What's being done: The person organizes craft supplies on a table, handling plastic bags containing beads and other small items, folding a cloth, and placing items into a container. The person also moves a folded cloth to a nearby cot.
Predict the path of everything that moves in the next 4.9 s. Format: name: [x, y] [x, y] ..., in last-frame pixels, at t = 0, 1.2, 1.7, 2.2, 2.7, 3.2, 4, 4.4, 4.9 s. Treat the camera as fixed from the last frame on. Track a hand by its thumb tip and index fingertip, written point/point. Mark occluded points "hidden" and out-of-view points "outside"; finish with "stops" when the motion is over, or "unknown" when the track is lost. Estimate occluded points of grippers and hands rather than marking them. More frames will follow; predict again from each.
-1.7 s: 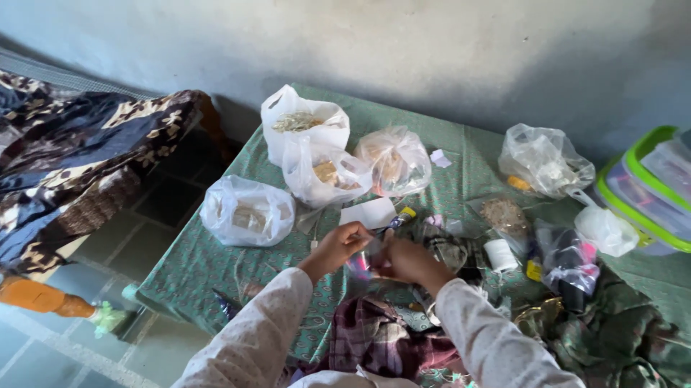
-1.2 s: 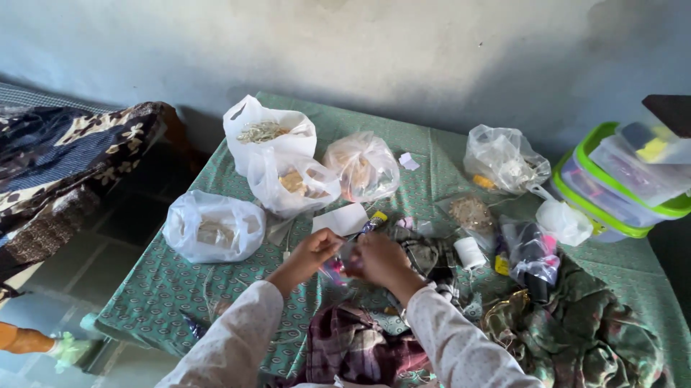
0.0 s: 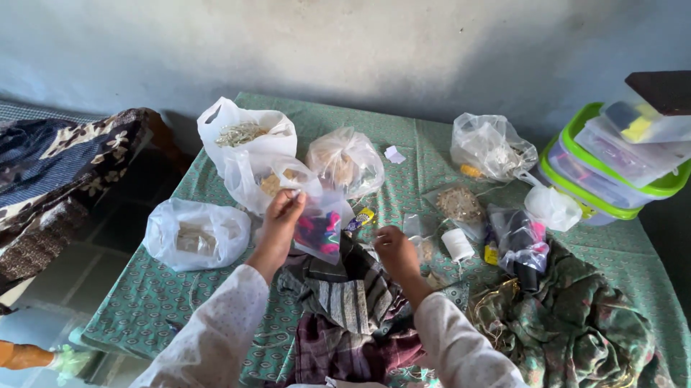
small clear zip bag of pink and dark items: [320, 226] [393, 218] [378, 217] [372, 215] [316, 215] [260, 201] [204, 215] [200, 221] [221, 216]
left hand: [302, 198]/[303, 201] [393, 179]/[390, 181] [366, 179]/[361, 180] [352, 198]/[359, 196] [285, 200]/[291, 199] [235, 191]/[237, 183] [171, 219]/[162, 202] [163, 226]/[160, 204] [201, 222]/[203, 205]
right hand: [378, 238]/[379, 233] [402, 200]/[400, 199] [387, 207]/[382, 206] [385, 197]/[380, 192] [316, 201]/[314, 189] [245, 189]/[246, 179] [199, 224]/[202, 211] [205, 234]/[206, 222] [219, 232]/[215, 222]

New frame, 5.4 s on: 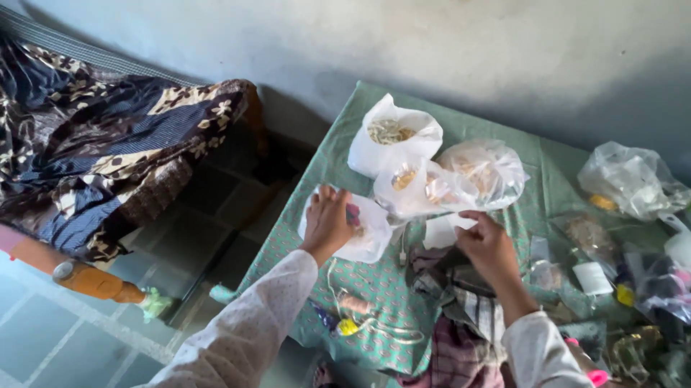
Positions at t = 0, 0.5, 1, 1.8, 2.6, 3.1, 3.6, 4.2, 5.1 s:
maroon and white plaid cloth: hidden hidden [555, 309] [518, 254] [646, 217] [617, 211] [612, 229] outside outside
grey and black plaid cloth: [448, 275] [468, 289] [513, 267] hidden [626, 278] stops
left hand: [357, 229]/[350, 197] [460, 261]/[461, 231] [514, 283]/[487, 233] [474, 240]/[441, 229] [629, 176]/[622, 148] [599, 144]/[588, 134] [549, 182]/[543, 172] [659, 195]/[647, 184] [587, 307]/[593, 298]
right hand: [456, 230]/[459, 218] [479, 307]/[478, 292] [536, 278]/[529, 261] [548, 251]/[546, 248] [637, 204]/[644, 186] [660, 192]/[649, 179] [664, 212]/[656, 191] outside outside

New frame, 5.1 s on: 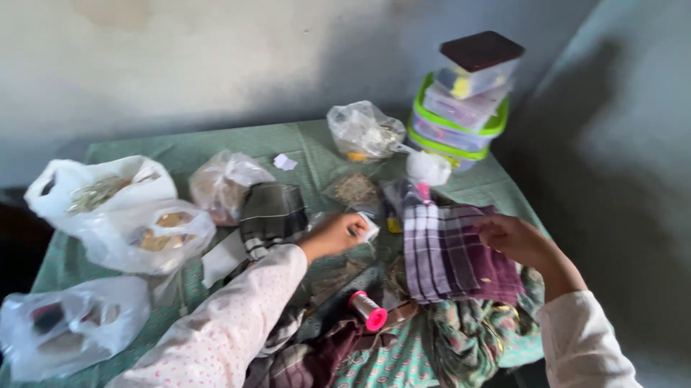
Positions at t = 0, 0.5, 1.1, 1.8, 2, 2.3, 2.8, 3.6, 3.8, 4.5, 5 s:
grey and black plaid cloth: [272, 218] [267, 203] [274, 201] [320, 201] [359, 213] [451, 219] [533, 227] [482, 228] [474, 225] [474, 239] [474, 239]
grey and black plaid cloth: [283, 329] [283, 329] [283, 329] [283, 329] [283, 329] [283, 329] [283, 329] [283, 329] [283, 329] [283, 329] [267, 297]
left hand: [363, 242]/[365, 231] [270, 189]/[244, 175] [274, 191]/[261, 194] [317, 187]/[312, 132] [357, 187]/[353, 174] [421, 190]/[417, 177] [473, 209]/[470, 204] [423, 198]/[411, 191] [425, 203]/[413, 189] [281, 236]/[271, 229] [263, 303]/[263, 289]
right hand: [487, 242]/[476, 228] [358, 206]/[351, 198] [321, 211]/[323, 208] [333, 196]/[325, 184] [391, 185]/[388, 170] [484, 184]/[478, 171] [567, 237]/[570, 221] [510, 209]/[513, 203] [505, 214]/[528, 201] [353, 200]/[351, 188] [287, 278]/[286, 270]

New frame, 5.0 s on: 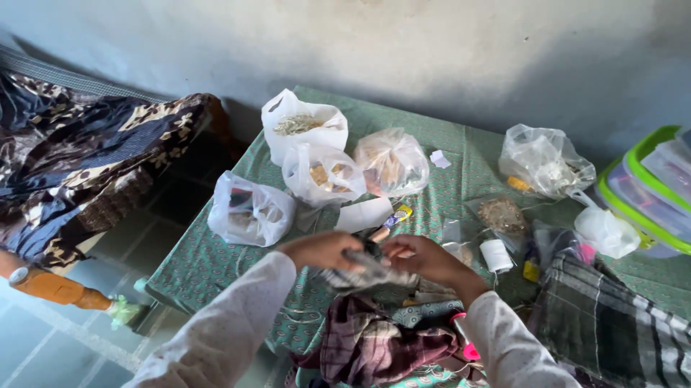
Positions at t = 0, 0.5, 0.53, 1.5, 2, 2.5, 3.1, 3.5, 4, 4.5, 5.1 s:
grey and black plaid cloth: [365, 269] [416, 193] [420, 190] [497, 168] [539, 180] [512, 150] [580, 177] [555, 211] [516, 184] [527, 185] [500, 243]
left hand: [358, 273]/[362, 262] [397, 155]/[393, 151] [400, 151]/[396, 147] [525, 127]/[472, 113] [454, 89]/[452, 83] [471, 47]/[459, 65] [470, 103]/[477, 93] [476, 106]/[494, 114] [558, 106]/[539, 102] [522, 94]/[507, 78] [493, 190]/[506, 200]
right hand: [388, 263]/[389, 256] [458, 202]/[457, 201] [469, 197]/[466, 196] [563, 115]/[548, 97] outside outside outside [683, 131]/[677, 102] [570, 131]/[578, 143] [605, 142]/[623, 105] [572, 158]/[560, 166]

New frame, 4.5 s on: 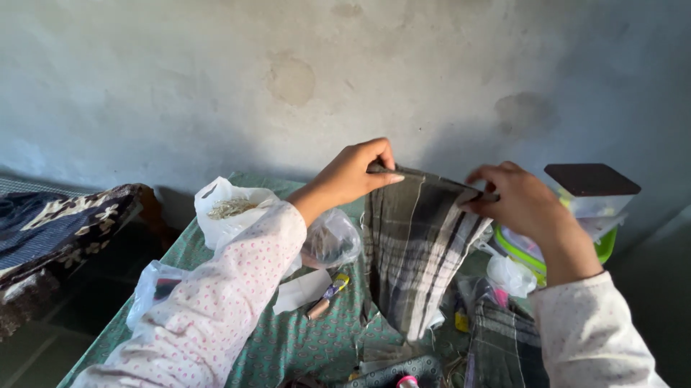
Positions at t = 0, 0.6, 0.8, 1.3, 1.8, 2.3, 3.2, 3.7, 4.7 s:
maroon and white plaid cloth: hidden hidden hidden outside outside outside outside [493, 228] [12, 344]
grey and black plaid cloth: [505, 350] [505, 350] [505, 350] [505, 350] [505, 350] [505, 350] [689, 356] [492, 232] outside
grey and black plaid cloth: [421, 248] [418, 302] [412, 289] [459, 294] outside outside [556, 386] [474, 289] outside
left hand: [398, 178]/[386, 167] [398, 255]/[412, 262] [406, 241]/[414, 238] [445, 259]/[420, 244] [552, 346]/[546, 324] [517, 353]/[502, 336] [524, 357]/[511, 342] [434, 266]/[431, 254] outside
right hand: [463, 209]/[470, 182] [458, 223]/[453, 230] [481, 244]/[442, 255] [521, 275]/[511, 280] [649, 384]/[643, 374] [580, 385]/[593, 367] outside/[599, 386] [513, 277]/[518, 261] [41, 239]/[29, 229]

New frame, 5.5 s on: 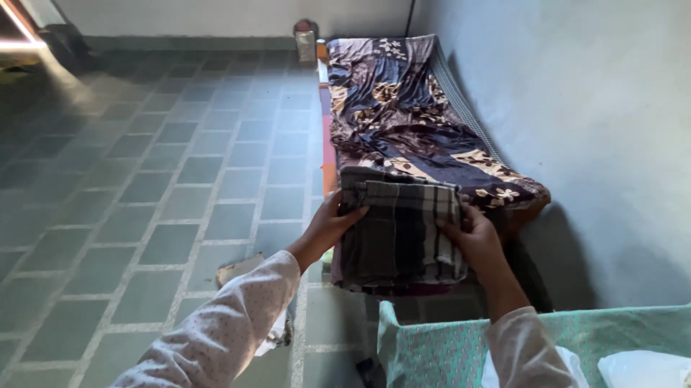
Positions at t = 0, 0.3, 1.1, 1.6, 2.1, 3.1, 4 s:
maroon and white plaid cloth: [405, 288] [411, 263] [395, 199] hidden hidden hidden hidden
grey and black plaid cloth: [394, 176] [408, 166] [391, 137] hidden hidden hidden hidden
grey and black plaid cloth: [399, 232] [410, 205] [393, 152] [374, 159] [374, 159] [374, 159] hidden
left hand: [366, 208]/[362, 198] [384, 187]/[380, 177] [371, 153]/[363, 149] [354, 189]/[351, 188] [419, 151]/[415, 151] outside outside
right hand: [442, 222]/[446, 209] [446, 202]/[452, 194] [421, 161]/[425, 155] [431, 190]/[431, 189] [481, 163]/[479, 163] outside outside

